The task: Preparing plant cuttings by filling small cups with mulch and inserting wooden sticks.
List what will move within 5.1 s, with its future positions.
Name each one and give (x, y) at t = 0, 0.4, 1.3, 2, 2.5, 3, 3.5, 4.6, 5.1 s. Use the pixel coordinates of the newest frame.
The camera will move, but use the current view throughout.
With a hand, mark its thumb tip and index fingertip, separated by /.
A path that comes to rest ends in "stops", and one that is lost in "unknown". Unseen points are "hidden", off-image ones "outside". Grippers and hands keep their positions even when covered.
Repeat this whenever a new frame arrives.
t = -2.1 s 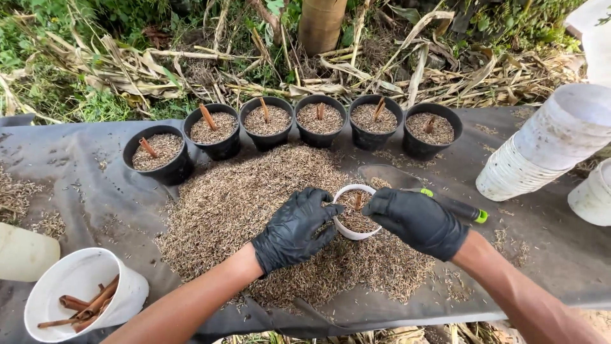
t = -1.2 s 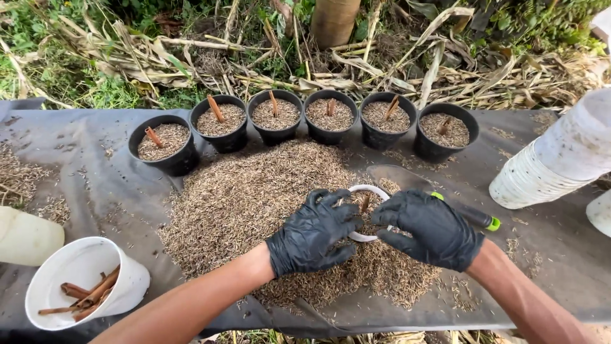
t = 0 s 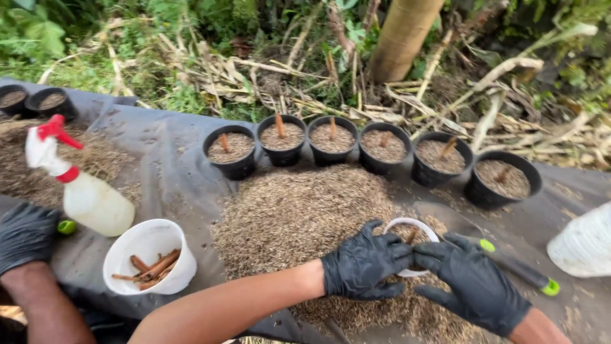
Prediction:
left hand: (406, 289)/(418, 259) (403, 286)/(413, 255) (404, 282)/(401, 255) (399, 283)/(393, 261) (410, 276)/(415, 236) (396, 278)/(397, 253) (407, 293)/(406, 261) (394, 258)/(387, 259) (390, 264)/(382, 250)
right hand: (412, 290)/(405, 264) (417, 290)/(412, 259) (413, 292)/(419, 257) (413, 293)/(421, 277) (410, 285)/(411, 242) (412, 289)/(414, 253) (403, 295)/(408, 266) (415, 312)/(416, 308) (448, 343)/(460, 298)

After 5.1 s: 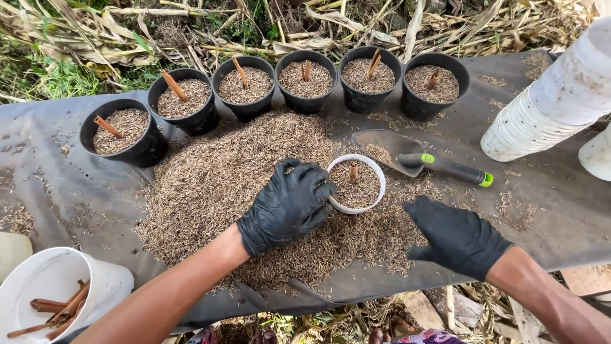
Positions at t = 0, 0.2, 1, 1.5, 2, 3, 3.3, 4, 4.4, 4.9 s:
left hand: (334, 208)/(325, 194) (323, 201)/(312, 183) (299, 202)/(294, 160) (300, 204)/(292, 163) (302, 205)/(291, 167) (348, 176)/(344, 171) (333, 164)/(328, 166) (180, 124)/(173, 116) (237, 152)/(225, 121) (262, 140)/(241, 120)
right hand: (405, 258)/(409, 215) (395, 270)/(389, 217) (425, 185)/(428, 174) (427, 175)/(430, 159) (377, 208)/(375, 179) (370, 204)/(375, 192) (371, 203)/(376, 192) (379, 201)/(377, 179) (419, 173)/(428, 145) (413, 170)/(414, 149)

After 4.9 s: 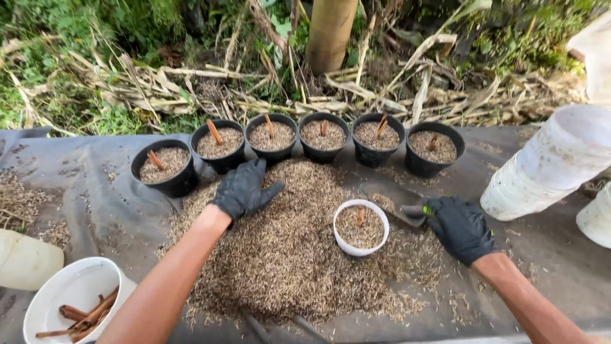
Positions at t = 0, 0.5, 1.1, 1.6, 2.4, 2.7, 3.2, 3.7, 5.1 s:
garden trowel with black and green handle: (421, 210) (419, 202) (401, 186) (396, 175) (380, 169) (374, 167) (379, 180) (369, 168) (359, 178)
left hand: (282, 184)/(265, 166) (287, 186)/(267, 179) (321, 181)/(307, 155) (327, 182)/(306, 161) (332, 179)/(306, 167) (331, 178)/(306, 169) (329, 195)/(309, 184) (310, 182)/(290, 177) (304, 169)/(302, 177)
right hand: (418, 223)/(419, 204) (424, 209)/(421, 192) (395, 197)/(405, 182) (401, 187)/(394, 181) (382, 182)/(376, 178) (379, 179)/(370, 174) (387, 190)/(376, 190) (377, 176)/(368, 174) (366, 195)/(358, 185)

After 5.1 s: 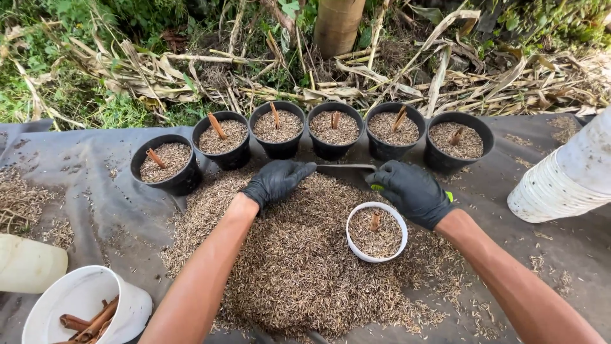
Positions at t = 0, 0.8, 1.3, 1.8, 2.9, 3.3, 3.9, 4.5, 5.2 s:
garden trowel with black and green handle: (372, 175) (390, 188) (433, 201) (447, 204) (484, 234) (504, 239) (506, 244) (535, 262) (535, 262)
left hand: (312, 165)/(310, 173) (326, 174)/(317, 188) (348, 179)/(345, 172) (337, 195)/(334, 179) (310, 200)/(313, 177) (331, 215)/(333, 170) (357, 259)/(361, 200) (370, 259)/(380, 202) (378, 260)/(381, 212)
right hand: (379, 192)/(371, 181) (391, 196)/(385, 188) (438, 204)/(431, 187) (455, 203)/(450, 191) (493, 220)/(485, 206) (510, 230)/(507, 230) (499, 237)/(502, 235) (439, 226)/(442, 222) (433, 201)/(444, 209)

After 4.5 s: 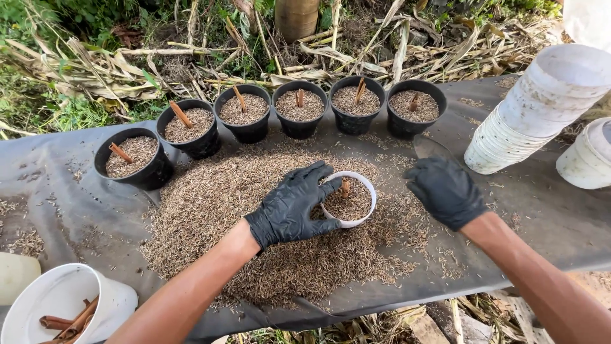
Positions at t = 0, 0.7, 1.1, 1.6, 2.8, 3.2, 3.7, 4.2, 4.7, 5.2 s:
left hand: (342, 220)/(348, 168) (350, 220)/(349, 176) (336, 223)/(337, 174) (350, 228)/(337, 169) (343, 233)/(338, 203) (353, 237)/(351, 194) (346, 242)/(344, 204) (349, 239)/(349, 201) (346, 231)/(344, 196) (348, 231)/(346, 186)
right hand: (406, 188)/(409, 183) (400, 167)/(410, 172) (416, 234)/(416, 232) (358, 188)/(362, 174) (362, 233)/(364, 211) (358, 239)/(355, 213) (359, 236)/(355, 207) (355, 237)/(352, 208) (354, 237)/(354, 206) (354, 232)/(351, 207)

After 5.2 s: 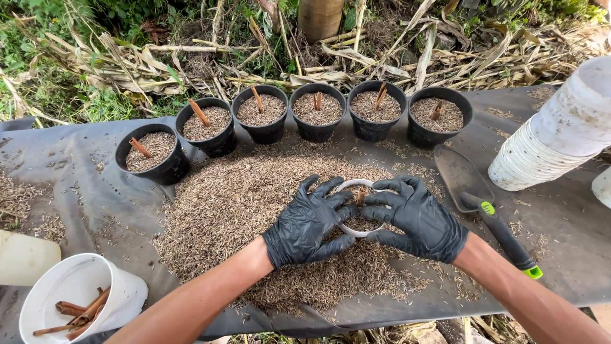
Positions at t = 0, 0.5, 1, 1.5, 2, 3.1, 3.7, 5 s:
left hand: (359, 241)/(360, 194) (360, 241)/(358, 197) (358, 245)/(356, 215) (358, 243)/(357, 209) (355, 244)/(341, 226) (354, 239)/(351, 203) (340, 211)/(342, 200) (349, 193)/(347, 187)
right hand: (366, 242)/(364, 215) (372, 243)/(371, 220) (365, 245)/(367, 222) (358, 249)/(359, 224) (368, 245)/(374, 230) (369, 234)/(367, 204) (371, 234)/(362, 202) (374, 230)/(368, 193)

